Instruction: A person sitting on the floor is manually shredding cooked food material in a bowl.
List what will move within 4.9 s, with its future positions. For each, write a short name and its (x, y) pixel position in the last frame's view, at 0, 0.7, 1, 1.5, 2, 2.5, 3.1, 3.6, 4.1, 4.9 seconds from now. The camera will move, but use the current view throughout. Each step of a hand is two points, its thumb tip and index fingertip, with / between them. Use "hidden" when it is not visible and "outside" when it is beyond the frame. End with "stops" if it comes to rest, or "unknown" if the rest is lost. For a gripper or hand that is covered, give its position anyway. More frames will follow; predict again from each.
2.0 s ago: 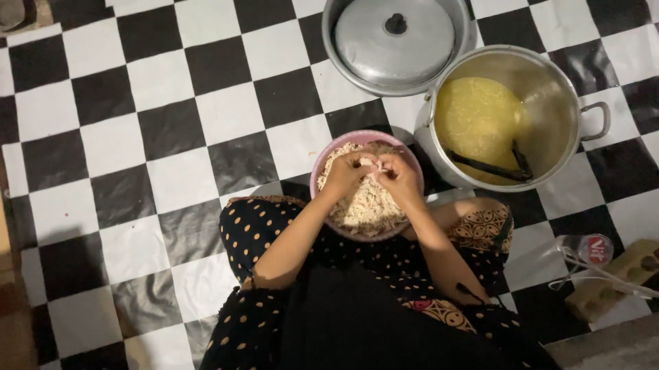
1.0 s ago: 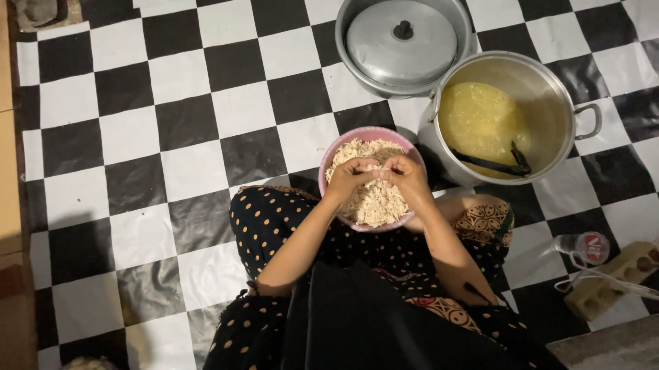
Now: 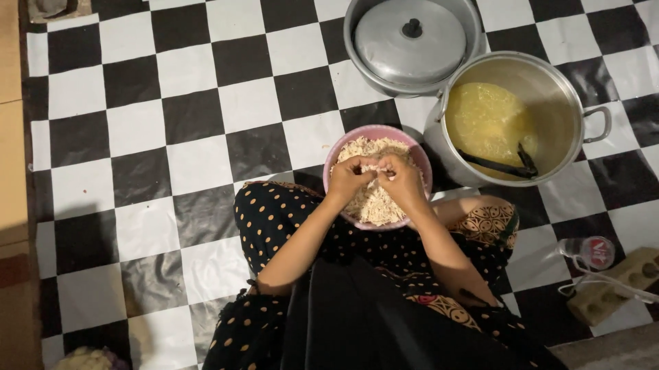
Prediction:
pale chicken morsel: (375, 170) (378, 168) (380, 166) (379, 167) (377, 164) (380, 159) (417, 162) (384, 167) (389, 162) (384, 170)
left hand: (375, 176)/(374, 162) (373, 171)/(376, 165) (374, 178)/(378, 163) (373, 172)/(376, 163) (372, 171)/(369, 152) (377, 164)/(372, 136) (393, 177)/(392, 178) (372, 168)/(378, 162) (383, 163)/(384, 134) (381, 174)/(382, 164)
right hand: (381, 176)/(380, 165) (382, 173)/(382, 166) (387, 167)/(384, 163) (384, 167)/(381, 162) (389, 171)/(383, 164) (381, 170)/(380, 161) (409, 166)/(407, 157) (391, 174)/(388, 163) (392, 167)/(393, 158) (387, 174)/(386, 164)

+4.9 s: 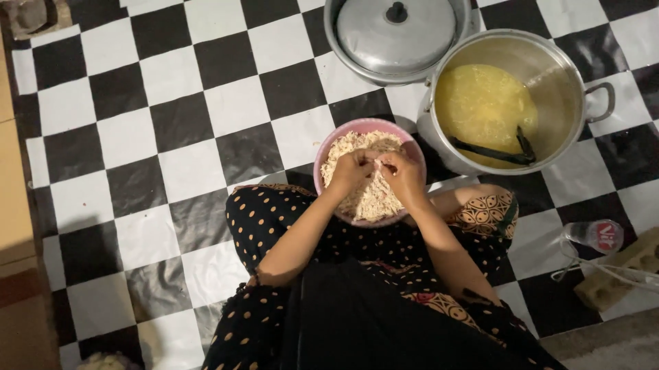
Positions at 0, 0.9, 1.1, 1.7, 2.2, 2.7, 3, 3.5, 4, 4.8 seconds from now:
pale chicken morsel: (378, 163) (386, 153) (405, 154) (382, 159) (373, 158) (370, 157) (374, 155) (371, 155) (375, 154) (374, 149)
left hand: (375, 168)/(376, 158) (386, 154)/(379, 148) (385, 170)/(381, 167) (378, 165)/(377, 156) (367, 162)/(367, 150) (369, 163)/(368, 158) (367, 160)/(367, 150) (370, 164)/(364, 132) (369, 161)/(370, 155) (370, 149)/(373, 125)
right hand: (382, 168)/(379, 157) (390, 155)/(388, 146) (399, 157)/(397, 152) (385, 163)/(383, 157) (384, 159)/(379, 153) (373, 163)/(375, 152) (380, 157)/(374, 149) (377, 162)/(373, 150) (376, 168)/(374, 151) (375, 154)/(377, 147)

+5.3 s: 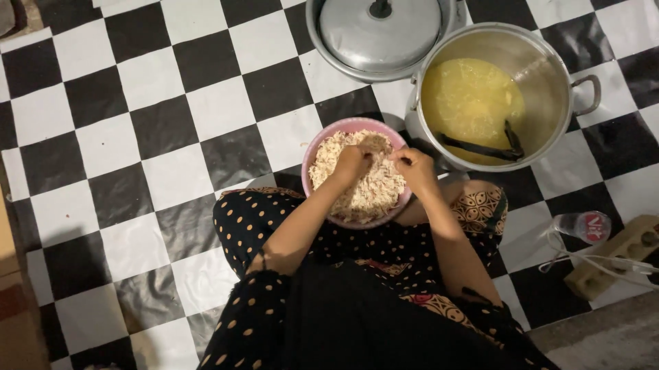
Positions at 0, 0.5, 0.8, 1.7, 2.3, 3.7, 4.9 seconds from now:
pale chicken morsel: (392, 156) (370, 154) (368, 153) (373, 161) (363, 163) (367, 171) (381, 160)
left hand: (372, 161)/(375, 157) (360, 159)/(360, 153) (357, 154)/(356, 147) (367, 167)/(371, 156) (362, 168)/(359, 139) (364, 173)/(364, 166) (379, 169)/(378, 164)
right hand: (395, 165)/(390, 159) (380, 157)/(372, 148) (375, 158)/(371, 147) (381, 170)/(379, 160) (365, 170)/(365, 162) (368, 176)/(373, 168) (393, 170)/(384, 160)

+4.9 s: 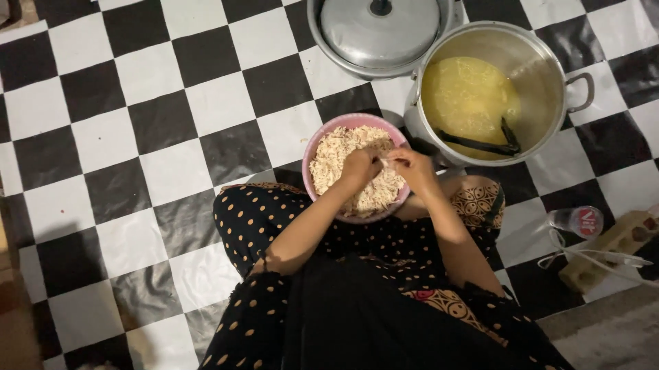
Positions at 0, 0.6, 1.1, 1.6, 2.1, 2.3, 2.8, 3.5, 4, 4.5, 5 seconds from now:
black kitchen tongs: (484, 146) (484, 146) (484, 146) (484, 146) (484, 146) (484, 146) (484, 146) (479, 116) (495, 116) (508, 104) (512, 117)
left hand: (382, 167)/(381, 162) (373, 156)/(369, 150) (359, 165)/(360, 158) (349, 188)/(340, 179) (366, 178)/(363, 169) (367, 187)/(366, 185) (361, 171)/(363, 166) (361, 157)/(363, 149) (368, 149)/(372, 142) (356, 154)/(357, 150) (356, 155)/(358, 151)
right hand: (395, 168)/(387, 158) (385, 157)/(382, 147) (385, 153)/(384, 145) (366, 160)/(365, 149) (398, 164)/(396, 161) (394, 166)/(395, 158) (374, 182)/(376, 170) (496, 130)/(514, 104) (524, 129)/(523, 127) (536, 100)/(540, 105) (535, 136)/(546, 133)

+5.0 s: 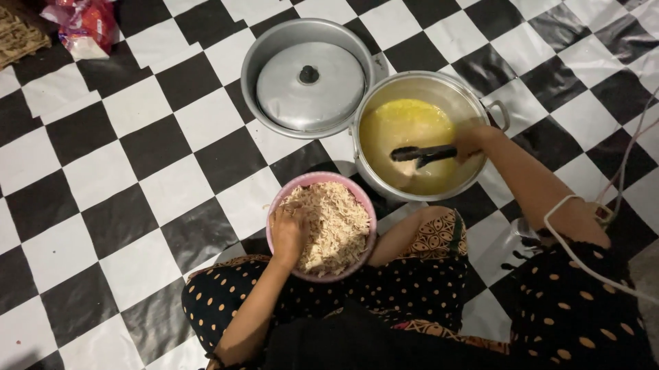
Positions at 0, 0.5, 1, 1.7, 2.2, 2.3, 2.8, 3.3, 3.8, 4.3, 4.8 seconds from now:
black kitchen tongs: (435, 153) (417, 158) (466, 120) (407, 170) (357, 231) (361, 230) (454, 143) (456, 136) (479, 128) (488, 124) (373, 194)
large boiled chicken piece: (408, 161) (392, 154) (431, 109) (373, 153) (329, 204) stops
small boiled chicken piece: hidden hidden hidden hidden hidden hidden hidden hidden (431, 124) (439, 107) (326, 194)
left hand: (306, 217)/(307, 213) (306, 219)/(305, 213) (309, 221)/(309, 215) (298, 212)/(296, 208) (305, 210)/(307, 212) (312, 212)/(306, 213) (312, 222)/(310, 211) (313, 222)/(309, 213) (314, 222)/(309, 211) (311, 210)/(308, 204) (332, 201)/(321, 183)
right hand: (460, 163)/(468, 158) (428, 149)/(433, 157) (494, 117)/(501, 120) (434, 183)/(442, 184) (376, 220)/(384, 207) (388, 229)/(390, 215) (470, 140)/(472, 133) (465, 130)/(466, 129) (488, 138)/(498, 138) (487, 145)/(514, 139) (396, 215)/(407, 206)

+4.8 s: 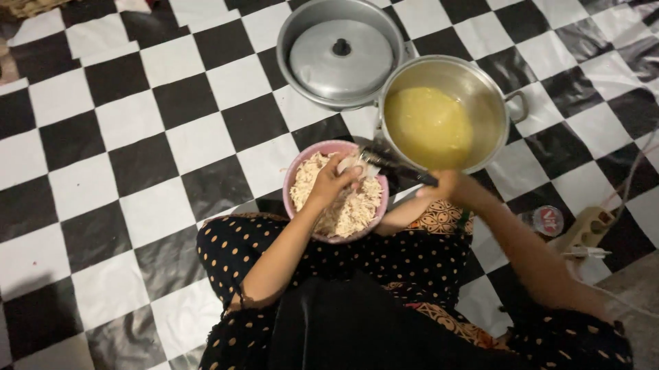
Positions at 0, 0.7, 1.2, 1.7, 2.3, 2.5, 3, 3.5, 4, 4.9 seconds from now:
black kitchen tongs: (404, 170) (500, 132) (481, 143) (469, 118) (452, 156) (443, 138) (460, 160) stops
small boiled chicken piece: (355, 166) (345, 199) (346, 203) (348, 204) (346, 203) (347, 202) (333, 198) (329, 190) (319, 193) (331, 198)
strip of chicken skin: hidden hidden hidden hidden hidden hidden hidden (339, 196) (425, 119) hidden
left hand: (362, 172)/(352, 155) (347, 209)/(340, 196) (345, 214)/(347, 199) (344, 207)/(345, 196) (344, 205)/(344, 197) (345, 205)/(344, 195) (334, 188)/(334, 189) (327, 193)/(331, 182) (320, 196)/(322, 189) (335, 201)/(334, 200)
right hand: (420, 195)/(432, 189) (521, 148)/(532, 148) (489, 136)/(493, 136) (477, 117)/(481, 120) (458, 161)/(461, 159) (447, 149)/(455, 148) (472, 155)/(482, 159) (339, 204)/(349, 190) (418, 142)/(435, 118) (393, 157)/(384, 156)

